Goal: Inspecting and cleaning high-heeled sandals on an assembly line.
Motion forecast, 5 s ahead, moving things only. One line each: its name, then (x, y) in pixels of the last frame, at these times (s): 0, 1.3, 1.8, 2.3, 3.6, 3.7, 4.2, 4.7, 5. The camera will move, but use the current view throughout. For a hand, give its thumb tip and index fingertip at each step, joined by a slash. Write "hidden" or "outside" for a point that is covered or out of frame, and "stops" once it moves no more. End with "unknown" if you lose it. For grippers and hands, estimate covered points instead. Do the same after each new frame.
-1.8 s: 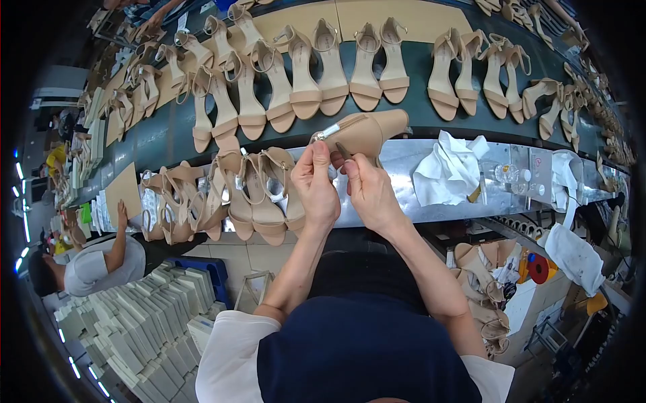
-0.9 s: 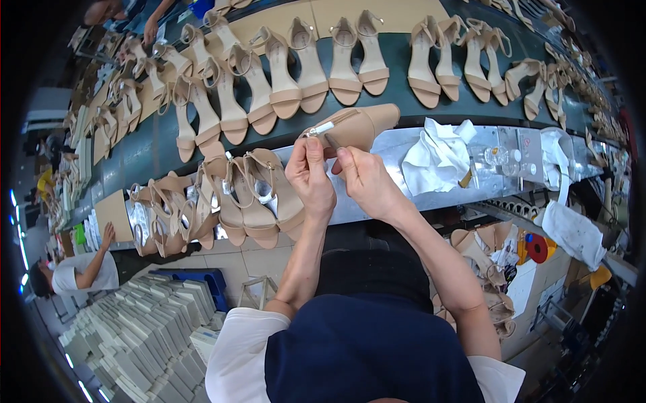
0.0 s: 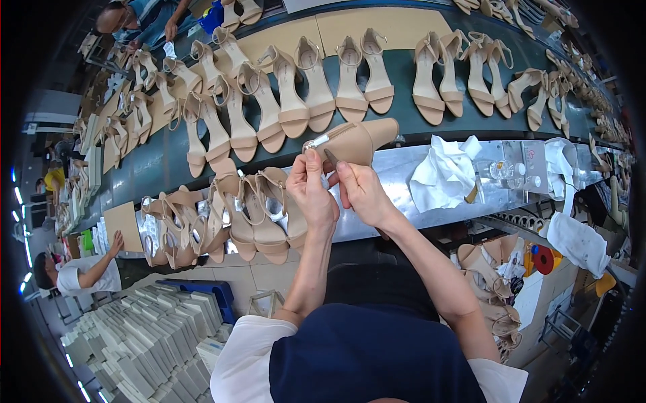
beige high-heeled sandal: (351, 144) (350, 144) (352, 144) (357, 141) (341, 149) (348, 144) (343, 148) (66, 168) (76, 172)
slim metal hand tool: (337, 165) (343, 167) (354, 181) (362, 182) (366, 192) (365, 182) (419, 186) (435, 180) (425, 179)
left hand: (306, 153)/(322, 166) (309, 146)/(327, 155) (313, 148)/(329, 156) (321, 146)/(334, 158) (307, 138)/(325, 146) (313, 135)/(330, 143) (327, 106)/(341, 117) (117, 99)/(116, 97) (123, 123)/(121, 119)
right hand: (340, 163)/(332, 186) (349, 165)/(344, 190) (353, 163)/(338, 182) (356, 156)/(344, 180) (358, 159)/(343, 183) (354, 153)/(344, 174) (413, 126)/(393, 150) (425, 135)/(411, 157) (412, 145)/(403, 167)

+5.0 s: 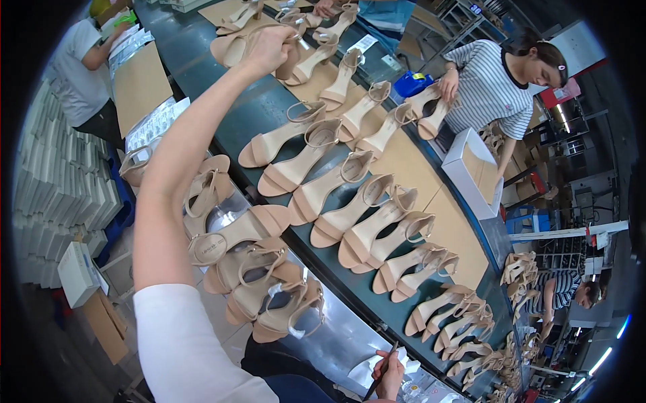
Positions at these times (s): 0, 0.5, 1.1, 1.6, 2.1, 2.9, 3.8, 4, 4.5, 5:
beige high-heeled sandal: (247, 48) (327, 93) (349, 247) stops
beige high-heeled sandal: (280, 138) (280, 138) (285, 67) (459, 259) (438, 335) (392, 359) (378, 386) (370, 386) (363, 387) (363, 390)
beige high-heeled sandal: (300, 164) (300, 164) (286, 109) (422, 265) (423, 330) (385, 356) (395, 377) stops
slim metal hand tool: (381, 373) (376, 389) (370, 357) (377, 364) (379, 370) (403, 399) (403, 399) (403, 399) (395, 371) outside
left hand: (288, 43)/(292, 38) (269, 95)/(267, 83) (268, 57)/(268, 54) (438, 201)/(435, 197) (445, 290)/(448, 287) (393, 334)/(399, 333) (381, 342)/(388, 331) (370, 381)/(363, 375) (365, 352)/(345, 365) (369, 356)/(354, 374)
right hand: (397, 353)/(377, 356) (379, 381)/(384, 374) (364, 358)/(374, 353) (367, 368)/(382, 361) (370, 370)/(383, 369) (402, 380)/(415, 368) (378, 383)/(373, 375) (363, 388)/(362, 379) (384, 369)/(394, 366) (360, 385)/(356, 383)

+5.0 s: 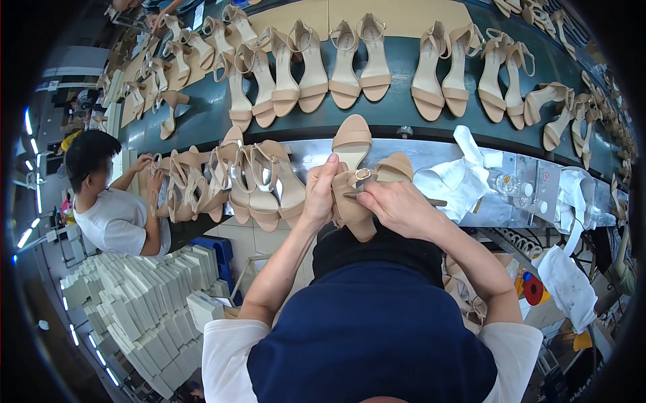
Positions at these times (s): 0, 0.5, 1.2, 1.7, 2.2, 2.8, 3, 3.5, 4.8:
slim metal hand tool: (394, 198) (385, 196) (384, 193) (382, 193) (374, 195) stops
right hand: (363, 197)/(375, 201) (358, 192)/(366, 198) (361, 193)/(369, 193) (359, 189)/(368, 196) (350, 194)/(365, 197) (354, 189)/(367, 195) stops

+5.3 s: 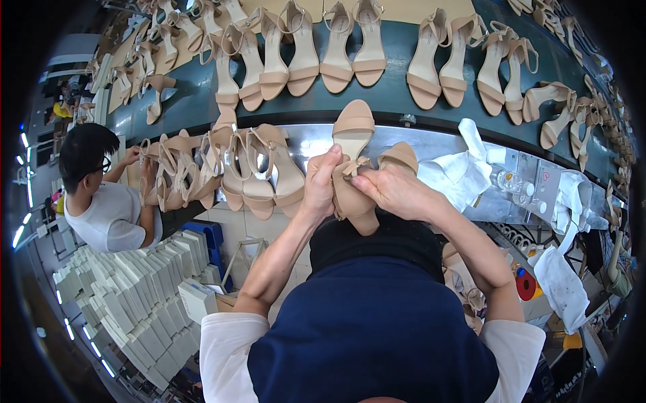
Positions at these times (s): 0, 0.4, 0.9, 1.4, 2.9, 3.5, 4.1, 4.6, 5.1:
beige high-heeled sandal: (358, 195) (360, 194) (364, 191) (403, 161) (396, 162) stops
beige high-heeled sandal: (351, 140) (351, 140) (351, 140) (351, 140) (355, 160) (354, 155) stops
slim metal hand tool: (378, 185) (381, 185) (385, 182) (450, 168) (443, 186) stops
left hand: (335, 144)/(336, 177) (334, 143)/(335, 176) (337, 143)/(339, 174) (425, 211)/(408, 213) (355, 207)/(351, 182) (359, 166)/(352, 154) (370, 163)/(369, 137) (367, 157)/(360, 139) (368, 153)/(362, 137)
right hand: (355, 178)/(367, 186) (357, 182)/(369, 189) (360, 176)/(373, 187) (444, 169)/(450, 160) (385, 194)/(395, 178) (394, 164)/(401, 157) (387, 158)/(394, 134) (387, 154)/(400, 142) (388, 150)/(399, 140)

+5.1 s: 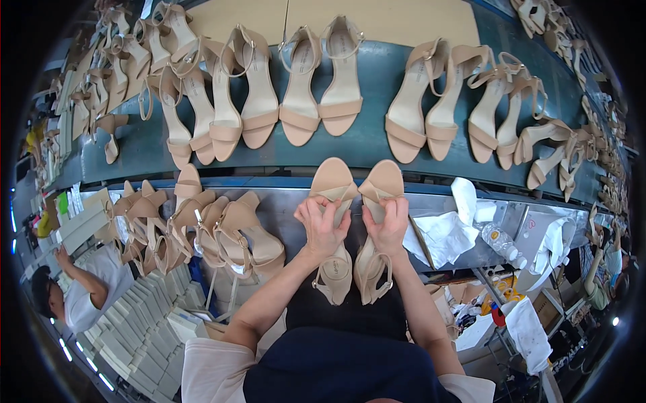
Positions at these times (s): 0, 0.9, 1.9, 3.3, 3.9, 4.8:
white cleaning cloth: (442, 239) (439, 230) (462, 302) (377, 201) (378, 177) (433, 209)
left hand: (347, 215)/(341, 201) (396, 228)/(409, 214) (428, 232)/(428, 211) (347, 211)/(343, 196) (351, 214)/(349, 197) (392, 217)/(390, 182)
right hand: (369, 210)/(382, 204) (456, 226)/(468, 221) (485, 284)/(495, 273) (356, 187)/(359, 178) (340, 189)/(332, 181) (413, 186)/(417, 179)

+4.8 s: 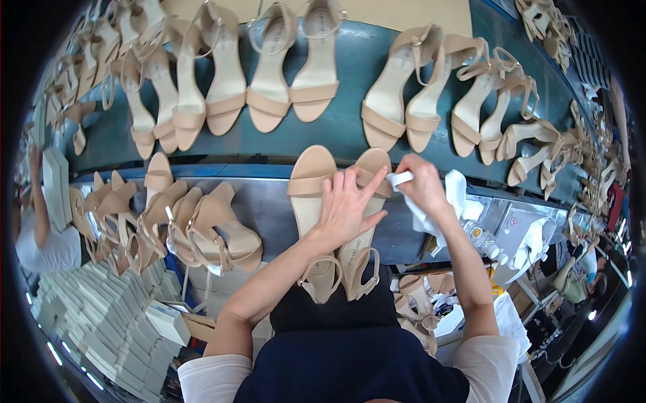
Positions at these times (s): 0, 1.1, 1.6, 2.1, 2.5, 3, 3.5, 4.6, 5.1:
beige high-heeled sandal: (363, 224) (361, 226) (369, 223) (369, 218) (374, 215) (369, 215) (363, 212) (367, 210) (371, 206)
white cleaning cloth: (416, 205) (416, 198) (388, 181) (378, 170) (377, 167) (383, 173) (394, 179) (386, 164) (381, 160)
left hand: (373, 212)/(374, 176) (380, 218)/(375, 204) (384, 213)/(380, 198) (385, 209)/(381, 190) (385, 209)/(384, 190) (383, 210)/(382, 190) (384, 209)/(382, 189) (385, 205)/(386, 181) (385, 204)/(385, 181)
right hand: (397, 179)/(401, 173) (394, 192)/(389, 182) (387, 184)/(386, 177) (377, 173)/(379, 168) (377, 170)/(381, 166) (381, 171)/(383, 166) (390, 179)/(393, 173) (385, 168)/(378, 158) (380, 159)/(380, 153)

